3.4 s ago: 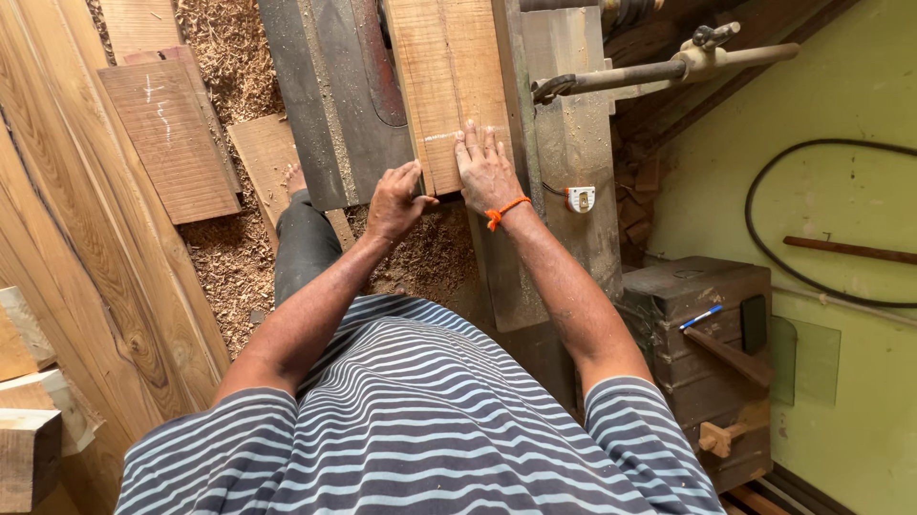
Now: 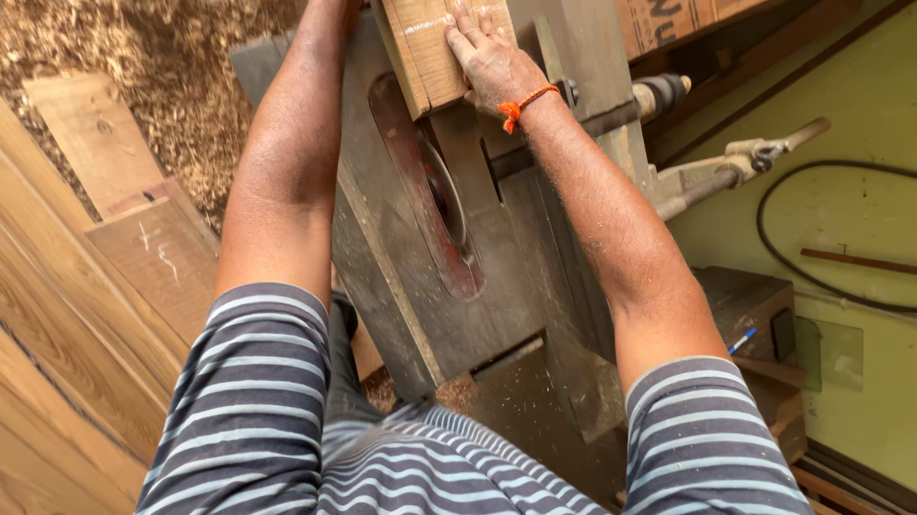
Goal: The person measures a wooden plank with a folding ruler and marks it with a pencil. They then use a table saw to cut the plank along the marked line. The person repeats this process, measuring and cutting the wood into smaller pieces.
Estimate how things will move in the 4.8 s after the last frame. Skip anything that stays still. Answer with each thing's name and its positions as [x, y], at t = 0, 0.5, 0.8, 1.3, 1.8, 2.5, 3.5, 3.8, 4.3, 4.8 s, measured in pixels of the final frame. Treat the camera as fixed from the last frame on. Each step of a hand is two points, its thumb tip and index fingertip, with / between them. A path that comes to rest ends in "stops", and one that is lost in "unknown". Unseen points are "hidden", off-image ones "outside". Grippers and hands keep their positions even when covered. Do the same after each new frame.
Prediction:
thick wooden plank: [447, 36] [467, 96] [611, 246] [802, 442] [739, 478] [691, 495] [702, 500] [737, 500] [707, 510] [685, 496]
thin wooden offcut strip: hidden hidden [416, 373] outside stops
left hand: outside [394, 14]/outside [387, 149]/[349, 116] outside outside outside outside outside outside outside

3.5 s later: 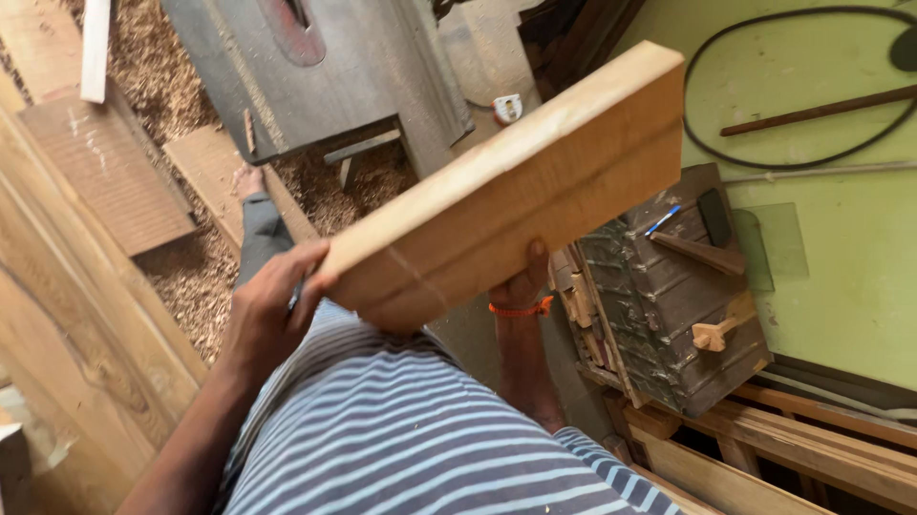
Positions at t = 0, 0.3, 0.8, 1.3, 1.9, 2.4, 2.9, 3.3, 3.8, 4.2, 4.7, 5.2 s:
thick wooden plank: [509, 193] [546, 189] [506, 191] [483, 179] [408, 223] [403, 223] [380, 226] [343, 202] [336, 210] [343, 209] [408, 204] [417, 205]
left hand: [332, 276]/[321, 238] [412, 324]/[374, 229] [397, 305]/[367, 262] [392, 260]/[382, 186] [386, 264]/[430, 253] [321, 188]/[329, 188] [299, 199]/[304, 204] [269, 178]/[267, 183] [264, 185]/[266, 190] [259, 193]/[260, 198] [384, 226]/[342, 203] [389, 225]/[385, 225]
right hand: [538, 247]/[523, 207] [550, 268]/[526, 220] [534, 261]/[513, 204] [516, 238]/[491, 195] [534, 298]/[524, 267] [505, 312]/[487, 282] [480, 303]/[458, 280] [437, 275]/[429, 261] [419, 279]/[429, 272] [438, 264]/[439, 268] [466, 275]/[480, 276] [470, 293]/[507, 268]

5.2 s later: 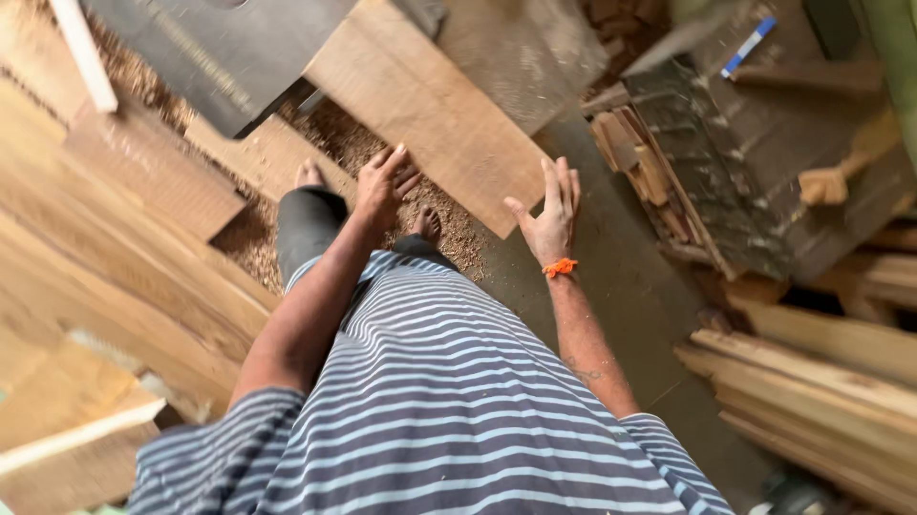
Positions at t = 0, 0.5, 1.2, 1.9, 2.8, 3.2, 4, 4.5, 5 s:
thick wooden plank: [427, 114] [439, 128] [432, 129] [438, 129] [393, 124] [384, 109] [381, 108] [409, 151] [443, 126]
white tape measure: outside outside outside outside outside outside outside outside [546, 15]
left hand: [403, 150]/[402, 147] [407, 147]/[411, 155] [411, 170]/[411, 167] [430, 153]/[432, 158] [440, 159]/[392, 134] [436, 148]/[388, 123] [437, 147]/[386, 122] [410, 172]/[415, 157] [427, 213]/[415, 196]
right hand: [514, 206]/[553, 164] [506, 241]/[549, 156] [506, 236]/[551, 152] [509, 233]/[548, 149] [491, 210]/[466, 162] [485, 201]/[460, 153] [483, 201]/[460, 151] [499, 217]/[508, 163] [547, 9]/outside

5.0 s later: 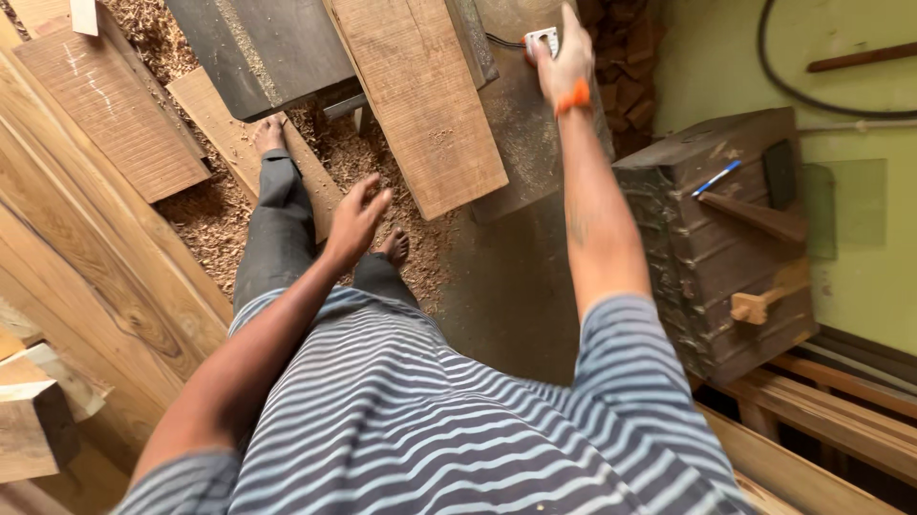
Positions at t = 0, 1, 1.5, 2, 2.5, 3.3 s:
white tape measure: [542, 44] [457, 181] [398, 177] [385, 184] [383, 179] [388, 217]
left hand: [387, 193]/[378, 176] [456, 205]/[443, 170] [406, 188]/[399, 178] [393, 197]/[388, 190] [392, 174]/[379, 150] [422, 203]/[420, 199]
right hand: [541, 46]/[567, 11] [469, 182]/[465, 172] [493, 134]/[502, 133] [496, 134]/[502, 143] [495, 151]/[521, 134] [462, 235]/[494, 197]

